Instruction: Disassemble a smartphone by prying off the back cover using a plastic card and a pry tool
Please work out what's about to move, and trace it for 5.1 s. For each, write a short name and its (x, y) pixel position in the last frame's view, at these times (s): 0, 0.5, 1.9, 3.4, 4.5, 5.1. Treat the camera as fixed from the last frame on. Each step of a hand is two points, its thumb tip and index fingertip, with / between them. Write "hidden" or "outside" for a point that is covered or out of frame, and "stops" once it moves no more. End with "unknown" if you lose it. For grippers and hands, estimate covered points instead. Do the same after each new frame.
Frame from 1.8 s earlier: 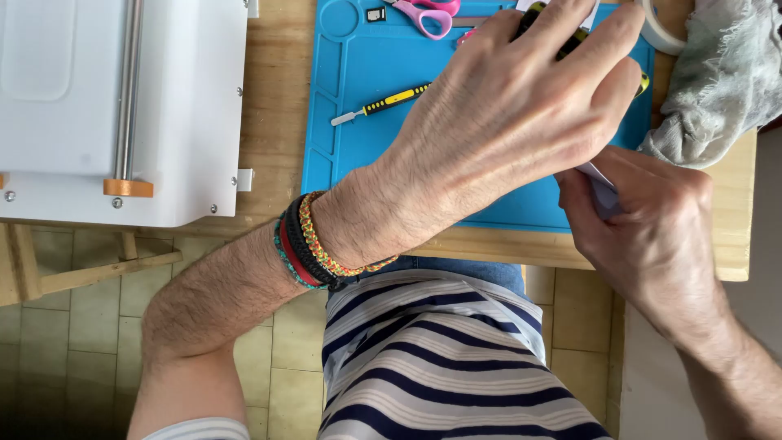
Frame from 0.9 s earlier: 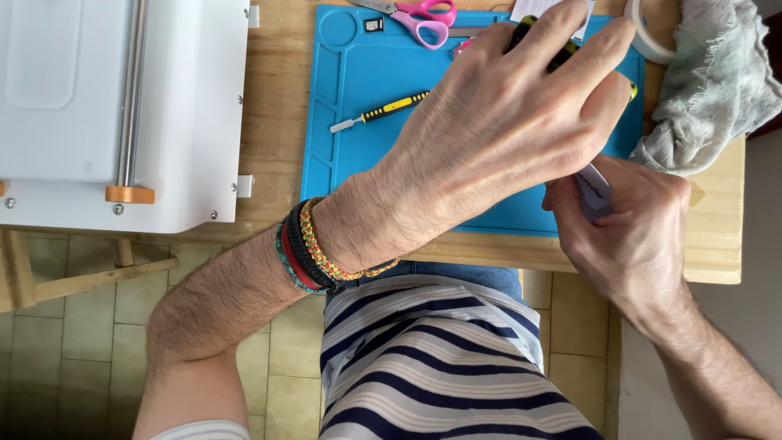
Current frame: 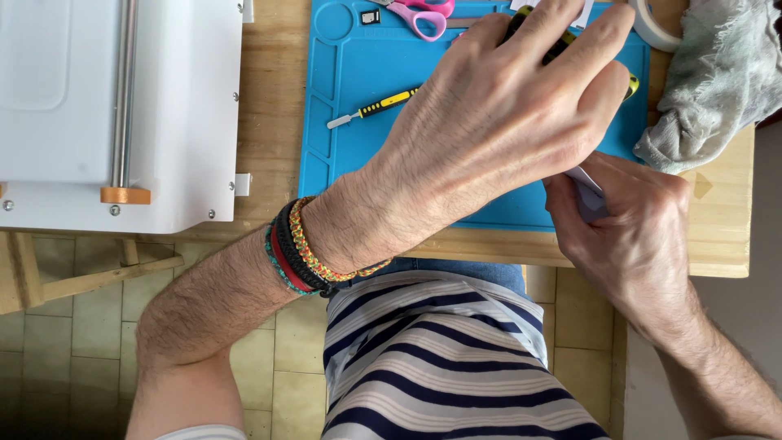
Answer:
yellow-green smartphone: (566, 53) (570, 48) (462, 100) (478, 152) (482, 141) (481, 144)
white SUNLONG plastic card: (588, 189) (581, 186) (606, 176) (639, 172) (622, 131) (624, 138)
left hand: (585, 54)/(572, 91) (564, 41)/(564, 93) (490, 108)/(424, 97) (445, 166)/(408, 104) (386, 116)/(392, 98) (407, 138)/(381, 82)
right hand: (559, 166)/(592, 215) (557, 167)/(550, 194) (531, 192)/(567, 152) (559, 167)/(590, 155) (568, 134)/(589, 122) (571, 142)/(596, 125)

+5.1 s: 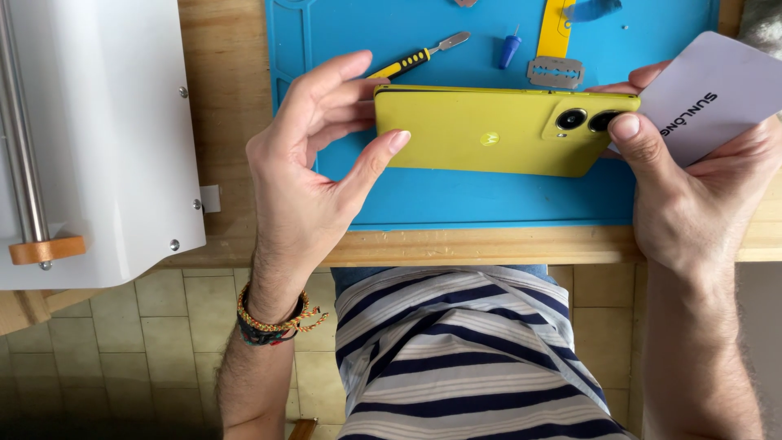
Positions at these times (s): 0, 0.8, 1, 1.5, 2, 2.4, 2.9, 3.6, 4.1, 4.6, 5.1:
yellow-green smartphone: (503, 130) (511, 139) (512, 142) (510, 147) (510, 153) (516, 156) (520, 165) (515, 110) (436, 80) (584, 88) (578, 155)
white SUNLONG plastic card: (699, 104) (714, 125) (713, 131) (710, 142) (702, 150) (695, 153) (691, 162) (740, 122) (597, 155) (601, 173) (623, 180)
left hand: (405, 134)/(363, 60) (462, 145)/(485, 117) (501, 159)/(478, 138) (496, 133)/(508, 133) (500, 165)/(487, 147) (509, 146)/(487, 159) (476, 143)/(489, 166) (447, 132)/(323, 17) (441, 67)/outside (586, 130)/(562, 66) (609, 211)/(577, 146)
right hand: (622, 113)/(656, 86) (628, 126)/(641, 113) (623, 128)/(643, 120) (621, 136)/(640, 128) (627, 148)/(639, 129) (626, 152)/(641, 127) (634, 163)/(648, 137) (654, 121)/(672, 106) (528, 155)/(545, 132) (570, 166)/(572, 145) (585, 171)/(584, 160)

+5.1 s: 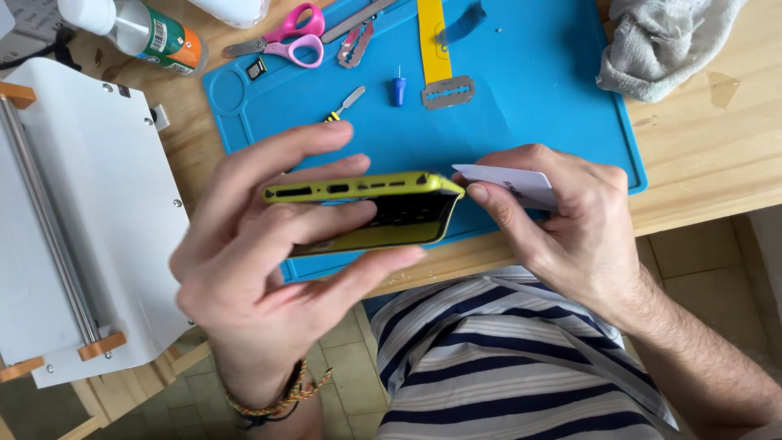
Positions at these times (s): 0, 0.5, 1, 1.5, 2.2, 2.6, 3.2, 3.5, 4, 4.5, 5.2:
yellow-green smartphone: (373, 208) (381, 187) (380, 173) (380, 171) (375, 215) (380, 211) (388, 192) (389, 191) (401, 140) (406, 141) (412, 139)
white SUNLONG plastic card: (511, 183) (510, 190) (510, 185) (538, 198) (511, 212) (503, 215) (511, 201) (504, 199) (506, 171) (508, 184) (518, 177)
left hand: (424, 242)/(364, 203) (404, 208)/(383, 194) (433, 201)/(380, 192) (437, 199)/(381, 191) (395, 210)/(375, 209) (411, 210)/(380, 210) (431, 203)/(378, 203) (398, 204)/(377, 201) (459, 199)/(390, 187) (460, 198)/(382, 190) (456, 195)/(382, 184)
right hand: (470, 186)/(472, 174) (465, 203)/(470, 173) (471, 193)/(475, 164) (510, 186)/(512, 178) (490, 204)/(489, 200) (490, 199)/(484, 200) (488, 198)/(486, 201) (481, 196)/(483, 195) (477, 170)/(491, 168) (480, 170)/(485, 182) (481, 160)/(489, 174)

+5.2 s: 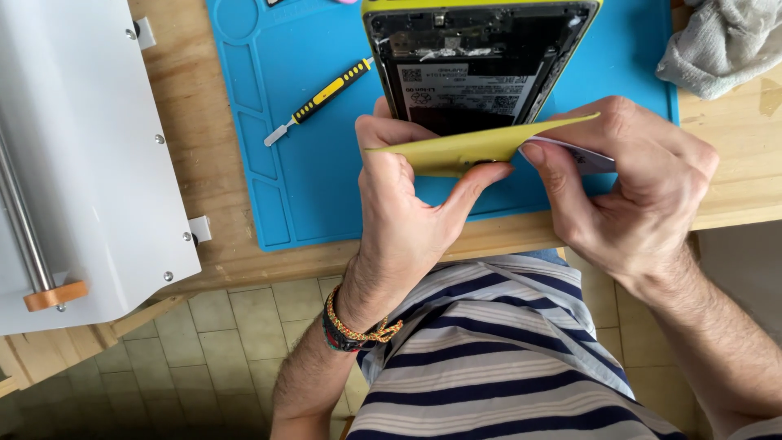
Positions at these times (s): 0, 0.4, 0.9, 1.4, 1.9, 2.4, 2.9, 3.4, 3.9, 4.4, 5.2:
yellow-green smartphone: (467, 95) (473, 94) (453, 103) (446, 95) (403, 100) (400, 86) (395, 93) (372, 108) (399, 93) (400, 79) (407, 102)
white SUNLONG plastic card: (572, 154) (572, 154) (553, 161) (540, 156) (522, 158) (513, 150) (507, 158) (491, 159) (491, 149) (508, 134) (501, 146)
left hand: (502, 166)/(424, 142) (502, 166)/(422, 148) (488, 172)/(404, 155) (482, 169)/(392, 140) (466, 174)/(375, 119) (458, 168)/(367, 133) (451, 171)/(361, 126) (440, 169)/(345, 138) (435, 163)/(349, 125) (435, 160)/(351, 123) (439, 165)/(357, 154)
right hand: (535, 131)/(540, 147) (534, 129)/(538, 149) (513, 141)/(521, 151) (500, 138)/(515, 151) (484, 137)/(491, 142) (474, 133)/(484, 139) (466, 142)/(475, 145) (450, 145)/(463, 149) (454, 137)/(471, 137) (458, 167)/(466, 134) (471, 151)/(473, 147)

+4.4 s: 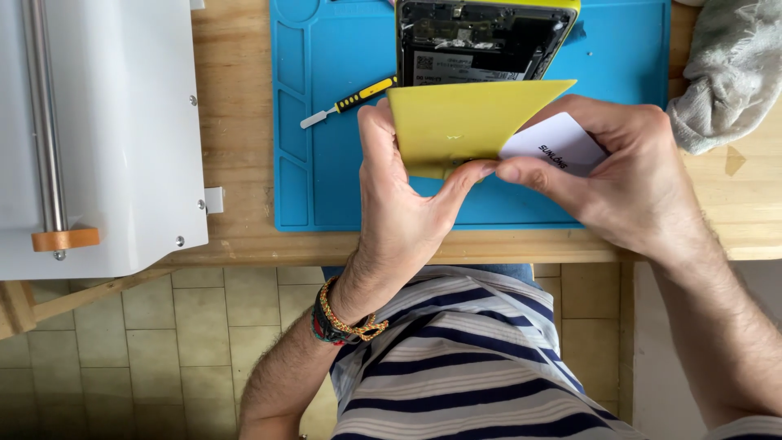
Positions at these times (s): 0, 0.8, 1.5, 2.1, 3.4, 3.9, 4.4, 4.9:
yellow-green smartphone: (474, 83) (477, 104) (488, 89) (527, 88) (364, 65) (501, 224) (517, 131) (532, 127)
white SUNLONG plastic card: (552, 149) (541, 159) (547, 155) (555, 161) (664, 162) (577, 175) (688, 139) (623, 139)
left hand: (489, 160)/(417, 114) (493, 164)/(419, 143) (499, 166)/(435, 128) (506, 166)/(453, 127) (445, 145)/(344, 124) (460, 253)/(474, 247) (442, 140)/(470, 178) (513, 172)/(523, 156)
right hand: (502, 172)/(512, 144) (513, 160)/(515, 157) (518, 162)/(514, 156) (518, 160)/(523, 167) (651, 145)/(623, 145) (552, 224)/(542, 156) (607, 158)/(631, 126) (575, 151)/(580, 116)

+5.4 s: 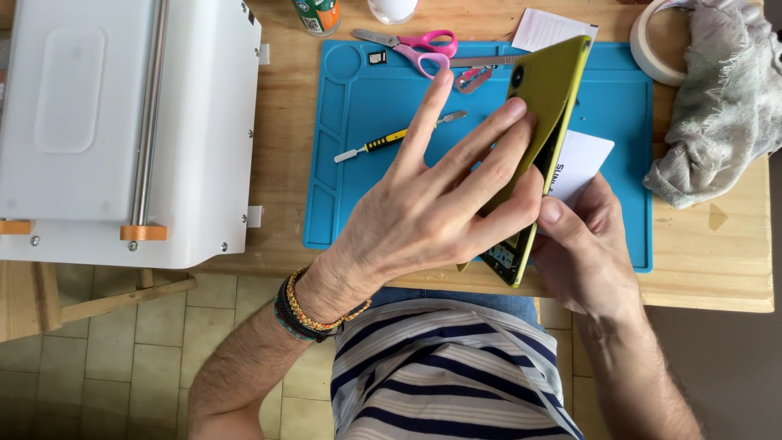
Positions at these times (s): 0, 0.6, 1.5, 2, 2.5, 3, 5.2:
yellow-green smartphone: (532, 153) (548, 154) (435, 192) (396, 207) stops
white SUNLONG plastic card: (574, 167) (587, 179) (606, 205) (587, 174) (514, 144) (351, 108) (355, 92)
left hand: (526, 177)/(525, 177) (540, 169)/(512, 84) (438, 226)/(449, 137) (408, 321)/(410, 335) (426, 161)/(436, 137) (331, 103)/(324, 144) (327, 97)/(334, 132)
right hand: (547, 207)/(537, 151) (538, 209)/(549, 146) (577, 201)/(603, 192) (561, 176)/(592, 170) (485, 156)/(510, 136) unknown

